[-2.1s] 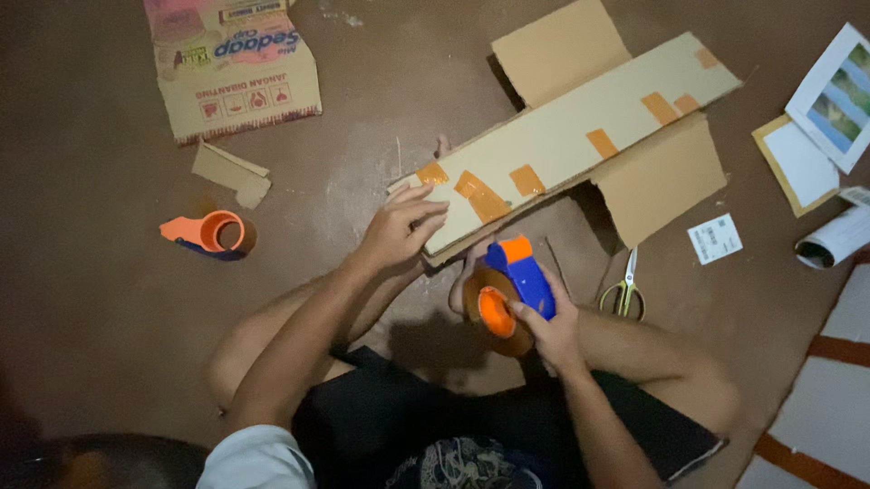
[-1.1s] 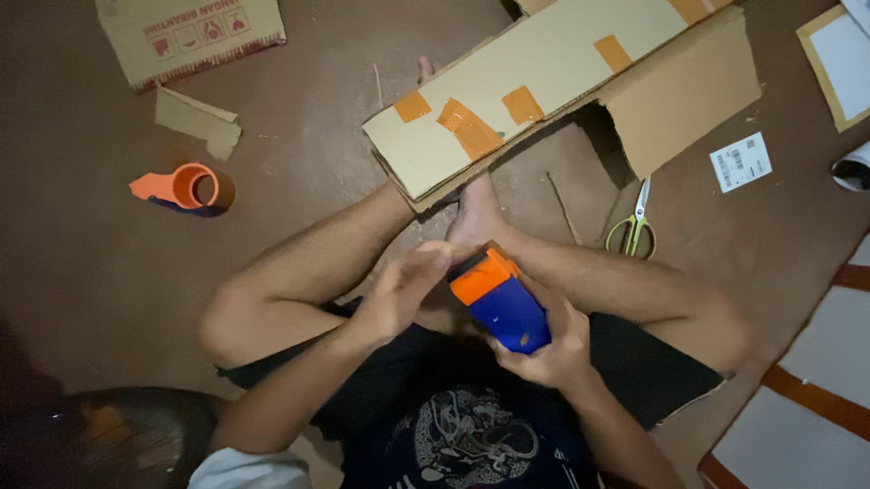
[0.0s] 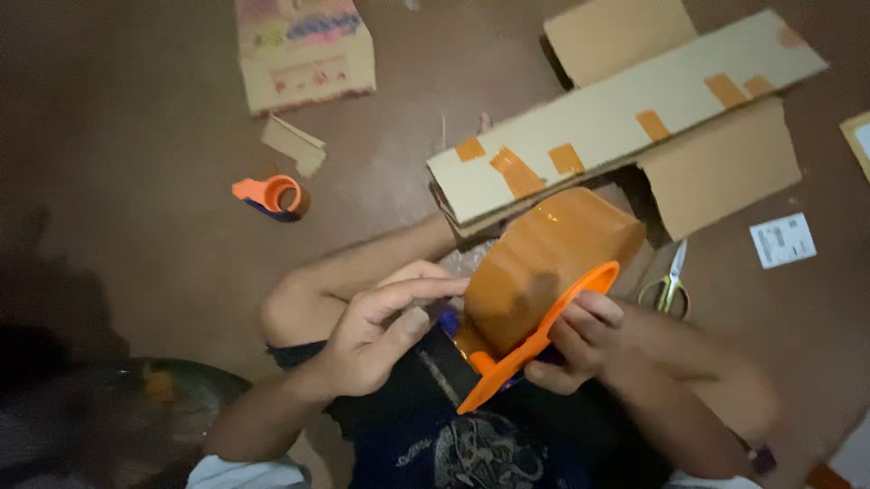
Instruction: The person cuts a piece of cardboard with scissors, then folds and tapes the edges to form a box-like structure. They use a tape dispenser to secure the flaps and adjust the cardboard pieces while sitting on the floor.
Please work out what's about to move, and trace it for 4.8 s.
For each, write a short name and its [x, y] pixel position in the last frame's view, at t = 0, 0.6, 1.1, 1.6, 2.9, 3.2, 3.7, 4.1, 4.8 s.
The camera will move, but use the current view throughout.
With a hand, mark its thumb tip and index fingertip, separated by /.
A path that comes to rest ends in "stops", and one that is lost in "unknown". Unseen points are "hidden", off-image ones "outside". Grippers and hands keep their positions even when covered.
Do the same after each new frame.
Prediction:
blue and orange tape dispenser with large brown roll: [541, 292] [533, 246] [516, 278] [507, 333] [512, 264] [526, 280] [519, 324] [504, 319] [542, 302]
left hand: [425, 317]/[464, 291] [398, 277]/[394, 178] [471, 338]/[443, 251] [426, 326]/[428, 275] [486, 325]/[491, 285] [485, 351]/[486, 223] [485, 372]/[480, 266] [467, 363]/[458, 256] [477, 340]/[474, 254]
right hand: [532, 354]/[531, 372] [537, 332]/[573, 257] [556, 306]/[594, 239] [584, 342]/[578, 266] [510, 295]/[563, 246] [521, 314]/[566, 251] [553, 357]/[576, 259] [524, 379]/[554, 292] [559, 319]/[592, 290]

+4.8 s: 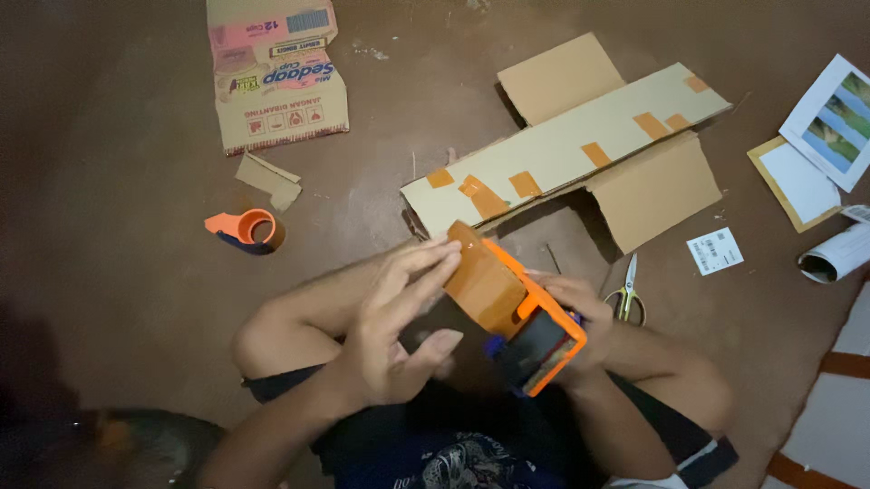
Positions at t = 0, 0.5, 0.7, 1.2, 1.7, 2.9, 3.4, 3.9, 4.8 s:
blue and orange tape dispenser with large brown roll: [511, 307] [504, 301] [502, 301] [495, 319] [461, 314] [465, 340] [462, 339] [463, 337] [481, 304]
left hand: [457, 334]/[450, 257] [472, 314]/[471, 294] [473, 314]/[465, 293] [434, 317]/[462, 223] [403, 318]/[421, 218] [430, 331]/[417, 252] [429, 354]/[420, 252] [425, 355]/[421, 250] [427, 301]/[439, 221]
right hand: [527, 321]/[552, 293] [522, 324]/[539, 292] [530, 320]/[550, 298] [501, 341]/[494, 306] [542, 332]/[541, 298] [542, 379]/[541, 354] [541, 356]/[546, 335] [533, 372]/[542, 345] [569, 304]/[541, 270]

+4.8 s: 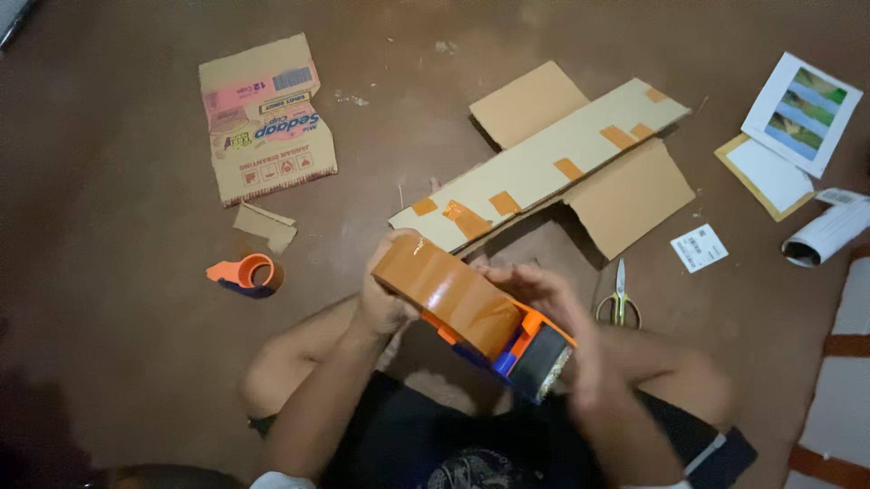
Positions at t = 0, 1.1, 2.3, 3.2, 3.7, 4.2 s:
blue and orange tape dispenser with large brown roll: [469, 312] [500, 301] [489, 370] [475, 282] stops
left hand: [417, 313]/[422, 240] [486, 334]/[479, 321] [471, 336]/[470, 334] [455, 233]/[448, 232] [455, 242]/[421, 202] [437, 304]/[440, 254]
right hand: [547, 300]/[521, 273] [520, 343]/[550, 308] [490, 396]/[501, 343] [469, 306]/[497, 283] [473, 306]/[500, 286] [473, 304]/[484, 291]

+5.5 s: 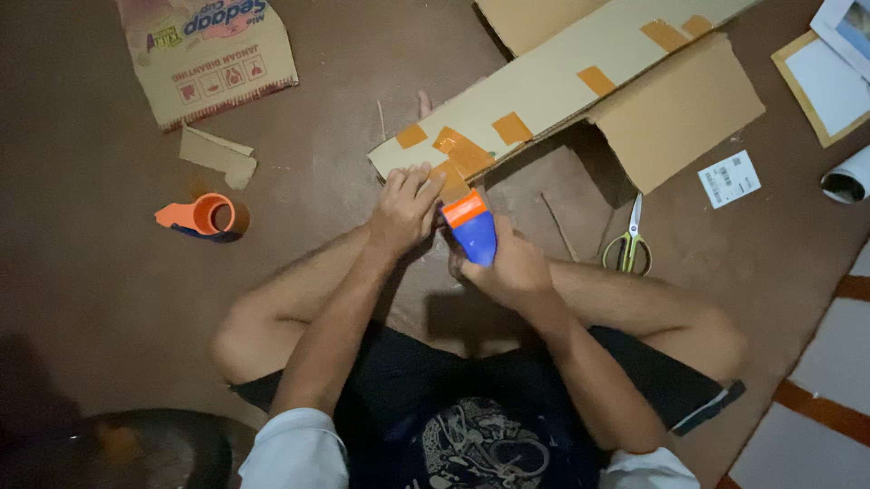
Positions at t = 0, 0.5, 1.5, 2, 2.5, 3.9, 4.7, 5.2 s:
blue and orange tape dispenser with large brown roll: [470, 234] [466, 225] [465, 209] [471, 212] [471, 216] [481, 231] [511, 248] [509, 241]
long taped cardboard box with flaps: [567, 76] [569, 78] [575, 100] [584, 89] [576, 85] [577, 77] stops
left hand: [437, 199]/[441, 172] [435, 200]/[439, 171] [425, 181]/[431, 165] [435, 181]/[438, 150] [425, 193]/[433, 158] [473, 187]/[465, 162] [463, 158]/[420, 96] [467, 165]/[426, 100]
right hand: [465, 262]/[492, 224] [462, 252]/[499, 174] [450, 233]/[477, 163] [462, 239]/[481, 169] [464, 239]/[483, 167] [474, 254]/[498, 190] [476, 228]/[490, 222] [494, 223]/[506, 214]

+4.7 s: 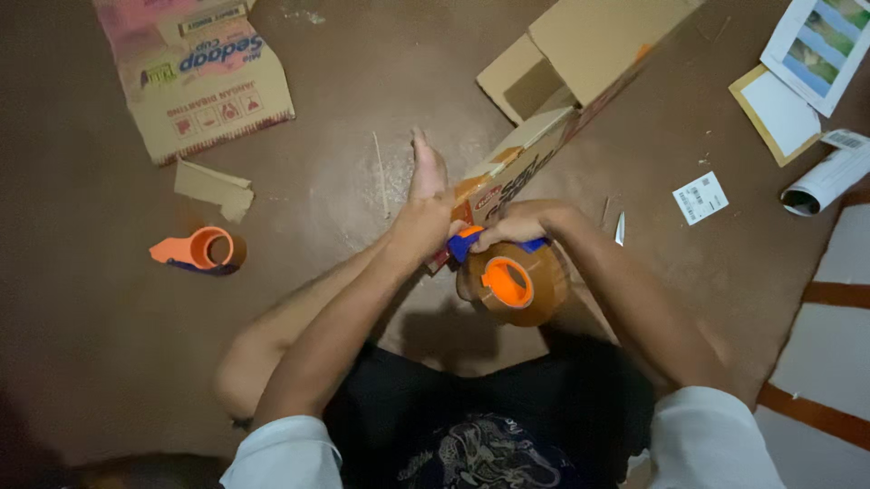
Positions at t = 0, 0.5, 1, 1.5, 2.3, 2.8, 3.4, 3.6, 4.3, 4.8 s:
blue and orange tape dispenser with large brown roll: [508, 272] [505, 264] [491, 266] [492, 287] [504, 308] [507, 312] [504, 298] [549, 308] [552, 332] [552, 332]
long taped cardboard box with flaps: [564, 120] [567, 116] [562, 117] [559, 135] [568, 158] [572, 154] [575, 150] [579, 153] [577, 159] [567, 148]
left hand: [460, 189]/[418, 133] [466, 196]/[426, 138] [461, 209]/[450, 176] [455, 219]/[457, 190] [475, 254]/[469, 222] [472, 258]/[471, 228] [474, 262]/[460, 219] [466, 274]/[457, 226] [465, 276]/[460, 230] [443, 246]/[429, 231]
right hand: [474, 253]/[485, 247] [491, 249]/[500, 238] [457, 256]/[483, 235] [453, 260]/[464, 252] [485, 300]/[500, 291] [483, 299]/[496, 276] [489, 313]/[509, 263] [505, 328]/[515, 284] [473, 260]/[484, 246] [457, 270]/[460, 259]

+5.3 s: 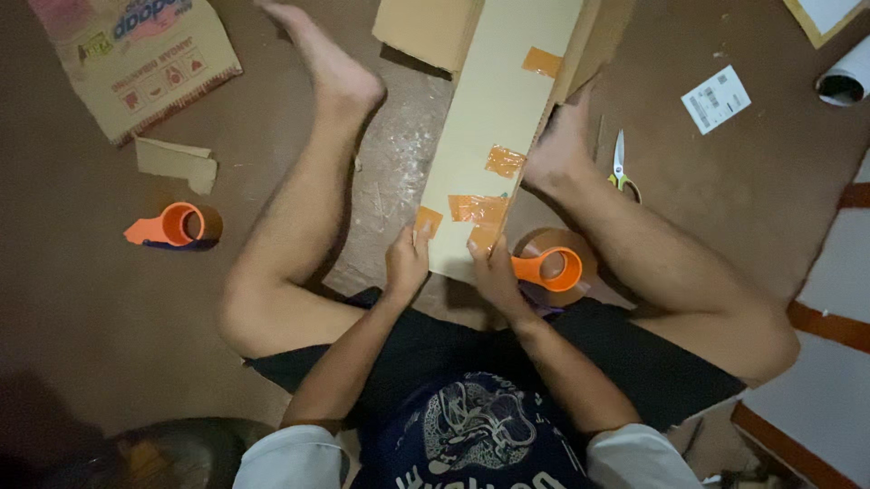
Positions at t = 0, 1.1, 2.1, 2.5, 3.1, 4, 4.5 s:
long taped cardboard box with flaps: [514, 61] [474, 84] [430, 88] [429, 84] [429, 85] [436, 68] [434, 80]
left hand: [428, 221]/[424, 219] [410, 194]/[434, 198] [426, 206]/[399, 172] [419, 143]/[404, 116] [406, 97]/[382, 81] [421, 43]/[392, 13] [376, 24]/[299, 1]
right hand: [469, 235]/[476, 223] [474, 269]/[471, 268] [438, 161]/[454, 126] [433, 143]/[455, 108] [431, 114]/[435, 86] [469, 77]/[471, 66] [560, 130]/[565, 124]

